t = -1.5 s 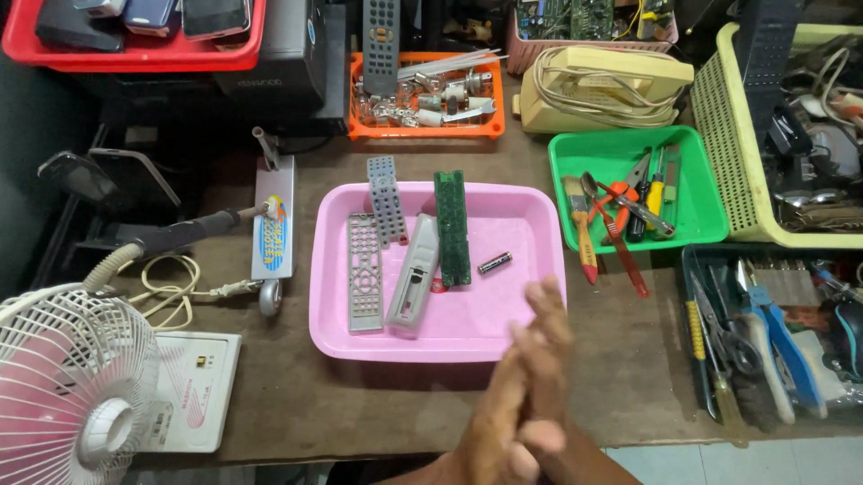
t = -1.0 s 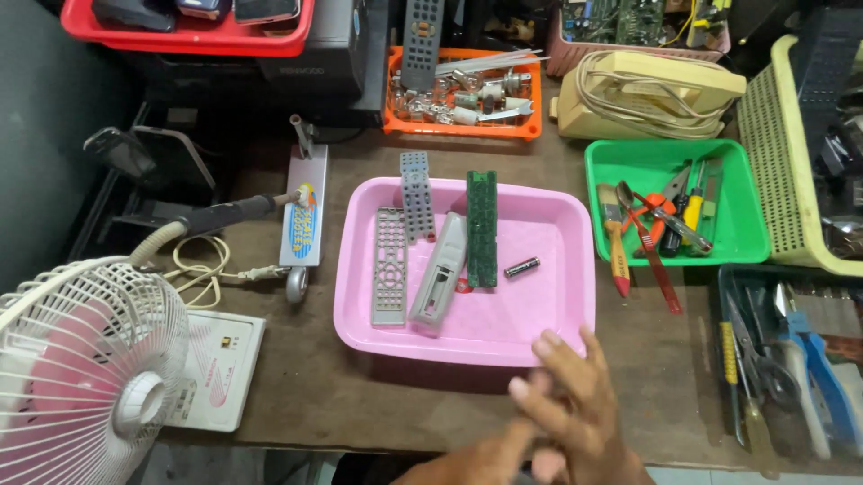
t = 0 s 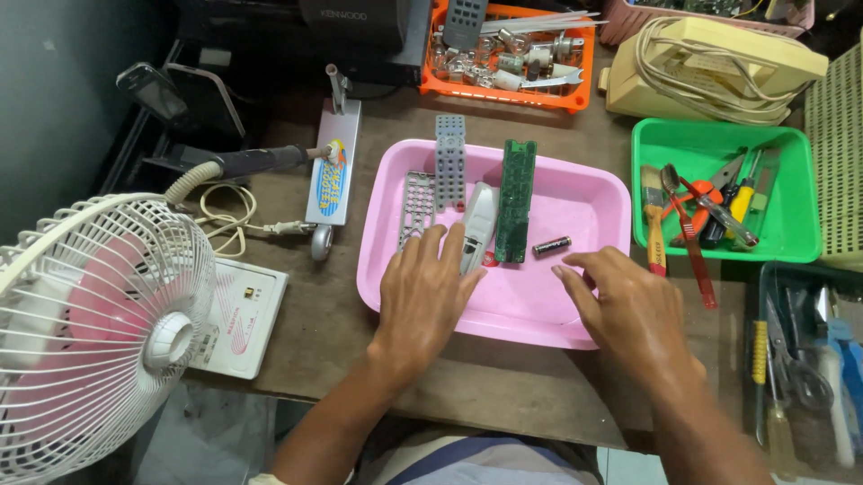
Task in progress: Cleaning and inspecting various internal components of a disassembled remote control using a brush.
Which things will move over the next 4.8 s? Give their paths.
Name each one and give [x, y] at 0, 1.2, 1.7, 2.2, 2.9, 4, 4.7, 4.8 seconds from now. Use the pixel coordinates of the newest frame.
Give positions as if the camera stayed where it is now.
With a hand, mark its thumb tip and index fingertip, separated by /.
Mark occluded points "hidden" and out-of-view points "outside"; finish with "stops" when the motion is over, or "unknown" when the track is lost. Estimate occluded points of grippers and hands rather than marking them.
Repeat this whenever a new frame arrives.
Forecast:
gray rubber keypad: [450, 162] [450, 162] [450, 162] [458, 158] [527, 199] [439, 166] [454, 168] [457, 168]
left hand: [480, 269]/[458, 223] [444, 160]/[435, 142] [452, 166]/[431, 154] [453, 156]/[447, 100] [515, 215]/[509, 171] [439, 169]/[429, 111] [481, 173]/[452, 105] [498, 180]/[454, 99]
right hand: [561, 269]/[568, 261] [581, 203]/[583, 188] [552, 232]/[553, 227] [570, 240]/[567, 234] [552, 254]/[557, 247] [538, 262]/[553, 255] [541, 255]/[545, 253] [542, 253]/[546, 250]

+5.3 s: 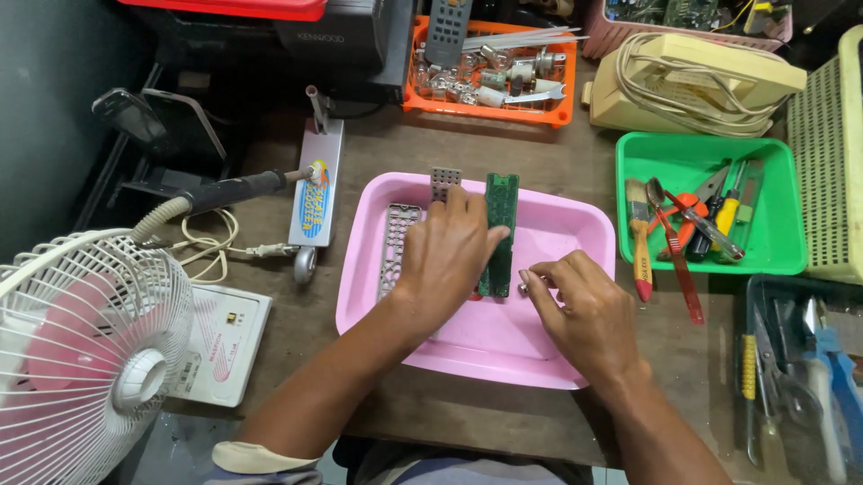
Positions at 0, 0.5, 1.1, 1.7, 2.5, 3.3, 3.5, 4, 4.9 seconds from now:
gray remote back shell: hidden hidden [471, 253] [449, 262] [467, 303] [431, 268] [429, 272] [425, 274] [419, 273]
green and brown circuit board: [500, 232] [500, 232] [500, 232] [500, 232] [500, 232] [500, 232] [500, 232] [496, 246] [497, 250]
left hand: [507, 235]/[470, 215] [526, 243]/[481, 220] [475, 299]/[446, 268] [456, 269]/[435, 240] [470, 314]/[479, 278] [426, 279]/[436, 245] [424, 282]/[434, 248] [420, 282]/[430, 249] [416, 276]/[431, 245]
right hand: [529, 273]/[534, 274] [529, 273]/[537, 275] [524, 270]/[533, 270] [528, 268]/[538, 268] [486, 357]/[500, 305] [538, 260]/[541, 230] [525, 242]/[533, 214] [513, 251]/[509, 219] [534, 249]/[537, 217]

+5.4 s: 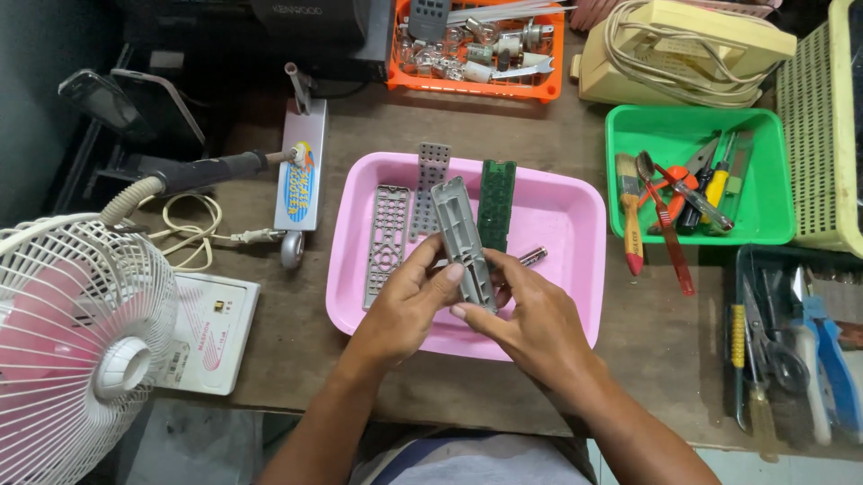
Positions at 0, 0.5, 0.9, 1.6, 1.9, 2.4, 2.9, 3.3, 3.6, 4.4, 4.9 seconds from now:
gray remote back shell: [464, 248] [533, 246] [526, 248] [527, 246] [508, 268] [491, 271] [482, 273] [478, 267] [441, 251] [433, 255] [423, 247]
left hand: [460, 268]/[468, 228] [387, 252]/[379, 237] [394, 259]/[384, 265] [410, 261]/[413, 258] [396, 227]/[395, 211] [464, 283]/[481, 262] [466, 287]/[491, 265] [467, 287]/[487, 250] [432, 264]/[450, 230] [437, 266]/[436, 226] [425, 259]/[420, 215]
right hand: [458, 312]/[484, 253] [525, 303]/[553, 256] [515, 301]/[547, 256] [520, 300]/[551, 252] [521, 324]/[533, 266] [498, 325]/[512, 266] [487, 325]/[509, 267] [488, 336]/[500, 270] [658, 235]/[664, 214] [666, 240]/[674, 220] [582, 268]/[578, 250]

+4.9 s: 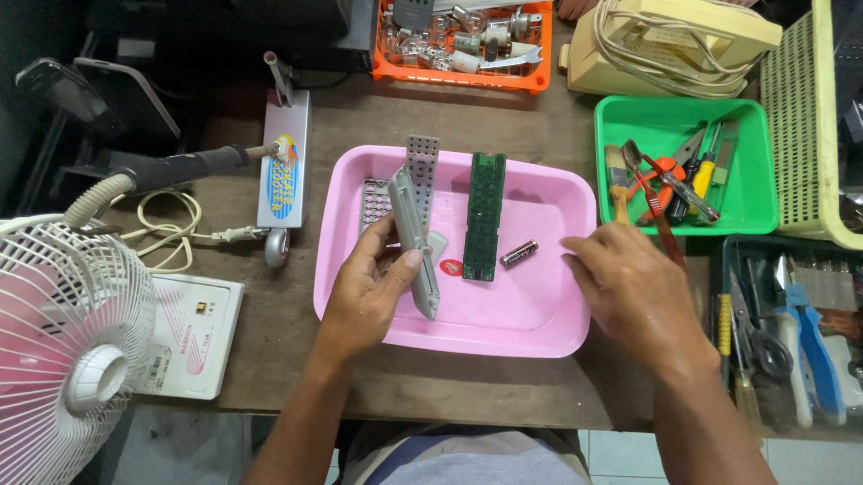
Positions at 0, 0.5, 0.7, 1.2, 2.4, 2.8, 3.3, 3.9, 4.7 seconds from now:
gray remote back shell: [414, 242] [384, 248] [379, 248] [374, 259] [386, 251] [388, 258] [403, 259] [393, 262] [474, 200]
red toothbrush: [657, 213] [657, 213] [657, 213] [658, 198] [595, 237] [598, 222] [597, 234] [600, 228] [607, 238]
left hand: [416, 255]/[410, 209] [409, 260]/[399, 214] [407, 258]/[397, 212] [404, 257]/[396, 210] [409, 259]/[399, 213] [408, 256]/[411, 215] [415, 237]/[441, 215] [428, 256]/[414, 205] [474, 220]/[443, 174]
right hand: [574, 260]/[570, 242] [545, 254]/[558, 244] [658, 227]/[677, 215] [672, 226]/[673, 206] [558, 239]/[570, 227] [568, 225]/[577, 215] [566, 237]/[577, 229] [573, 223]/[581, 221] [569, 232]/[578, 226]

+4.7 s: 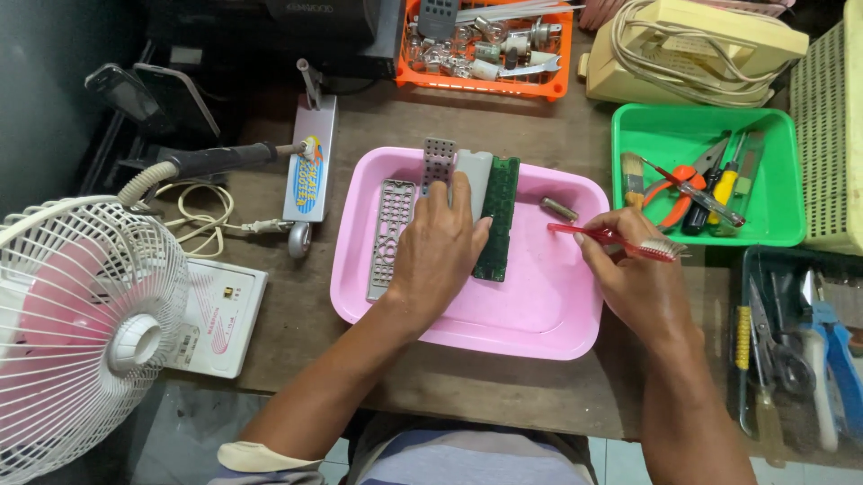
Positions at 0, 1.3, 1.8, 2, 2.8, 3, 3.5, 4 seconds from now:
gray remote back shell: [471, 189] [453, 204] stops
red toothbrush: [612, 238] [558, 233] [545, 225] [527, 234] [554, 243] [553, 243] [549, 237] [554, 243]
small gray battery cover: hidden hidden hidden hidden [451, 251] [437, 240] hidden hidden
left hand: [486, 220]/[457, 174] [419, 270]/[425, 263] [429, 270]/[428, 263] [437, 272]/[430, 264] [444, 271]/[432, 270] [436, 266]/[422, 266] [478, 262]/[466, 246] [504, 244]/[479, 208]
right hand: [580, 236]/[589, 230] [539, 230]/[537, 232] [520, 227]/[525, 223] [502, 238]/[507, 232] [530, 245]/[532, 240] [528, 242]/[533, 236] [524, 242]/[531, 221] [530, 251]/[537, 231]

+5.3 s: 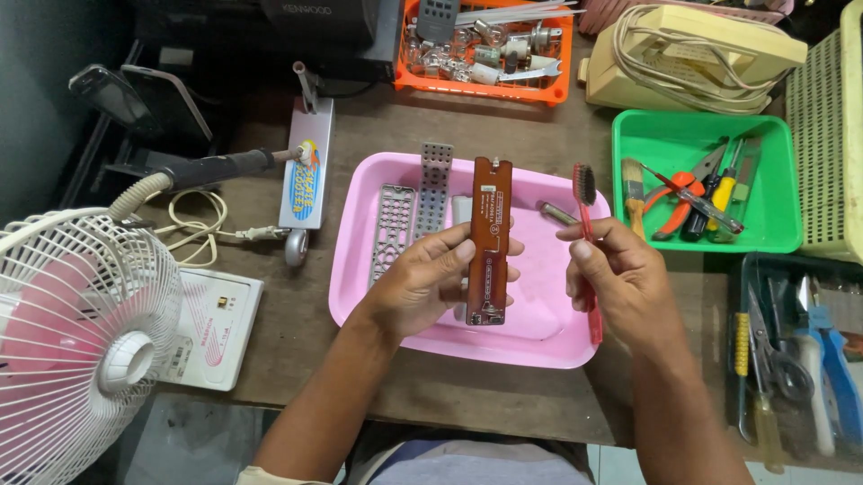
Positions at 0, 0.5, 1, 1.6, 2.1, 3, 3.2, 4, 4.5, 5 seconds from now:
green and brown circuit board: [489, 241] [492, 248] [489, 256] [492, 258] [480, 242] [473, 236] [474, 235] [505, 234] [514, 243] [501, 236]
red toothbrush: [589, 249] [607, 224] [581, 219] [594, 210] [674, 202] [641, 273] [635, 277] stops
left hand: [473, 243]/[507, 224] [472, 253]/[507, 234] [473, 261]/[510, 245] [476, 261]/[511, 245] [467, 252]/[493, 233] [459, 244]/[486, 224] [460, 243]/[486, 223] [489, 239]/[516, 216] [498, 251]/[524, 223] [499, 250]/[518, 232]
right hand: [578, 244]/[562, 235] [607, 231]/[588, 202] [590, 228]/[588, 195] [610, 221]/[609, 195] [683, 218]/[686, 196] [666, 267]/[671, 256] [673, 265]/[686, 254] [531, 307]/[517, 305] [542, 314]/[532, 315] [545, 306]/[538, 298]

